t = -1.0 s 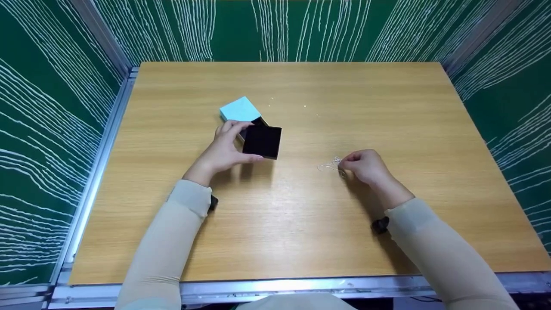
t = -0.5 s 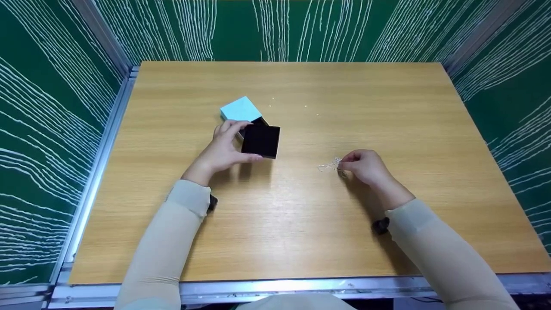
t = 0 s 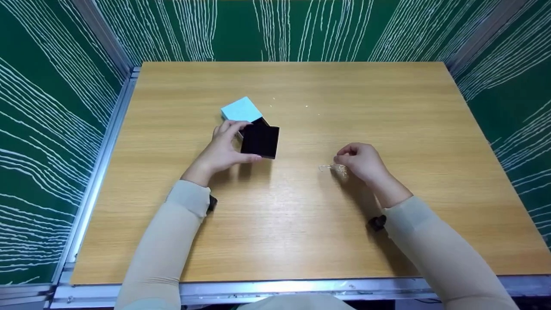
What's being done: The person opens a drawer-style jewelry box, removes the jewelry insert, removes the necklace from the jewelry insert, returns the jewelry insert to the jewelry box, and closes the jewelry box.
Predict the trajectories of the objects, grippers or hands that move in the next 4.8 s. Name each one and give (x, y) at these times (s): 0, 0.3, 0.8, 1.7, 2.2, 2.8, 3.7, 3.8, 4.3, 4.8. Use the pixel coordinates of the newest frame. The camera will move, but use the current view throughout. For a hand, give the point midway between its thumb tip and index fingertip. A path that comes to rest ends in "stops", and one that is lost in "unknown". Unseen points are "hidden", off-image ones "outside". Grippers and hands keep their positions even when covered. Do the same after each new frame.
black square jewelry insert: (260, 141) (261, 142) (261, 142) (258, 137) (262, 133) (265, 132) (259, 130) stops
left hand: (267, 138) (268, 139) (269, 139) (262, 132) (253, 122) (239, 108) stops
right hand: (346, 156) (325, 149) (294, 141) (278, 138) (284, 135) (285, 135) (275, 131) (274, 132) (277, 126) (277, 126)

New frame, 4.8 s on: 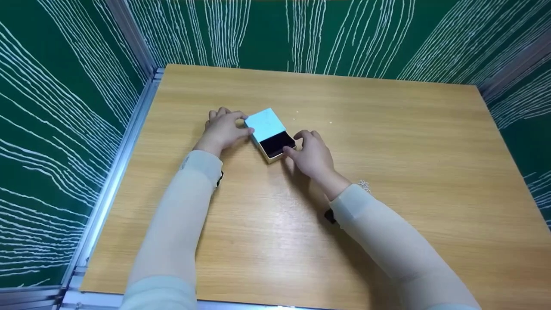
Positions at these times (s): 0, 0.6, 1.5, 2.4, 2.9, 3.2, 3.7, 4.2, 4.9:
right hand: (300, 141) (297, 146) (291, 151) (301, 145) (302, 150) (301, 150) (297, 145) (294, 140) (292, 137)

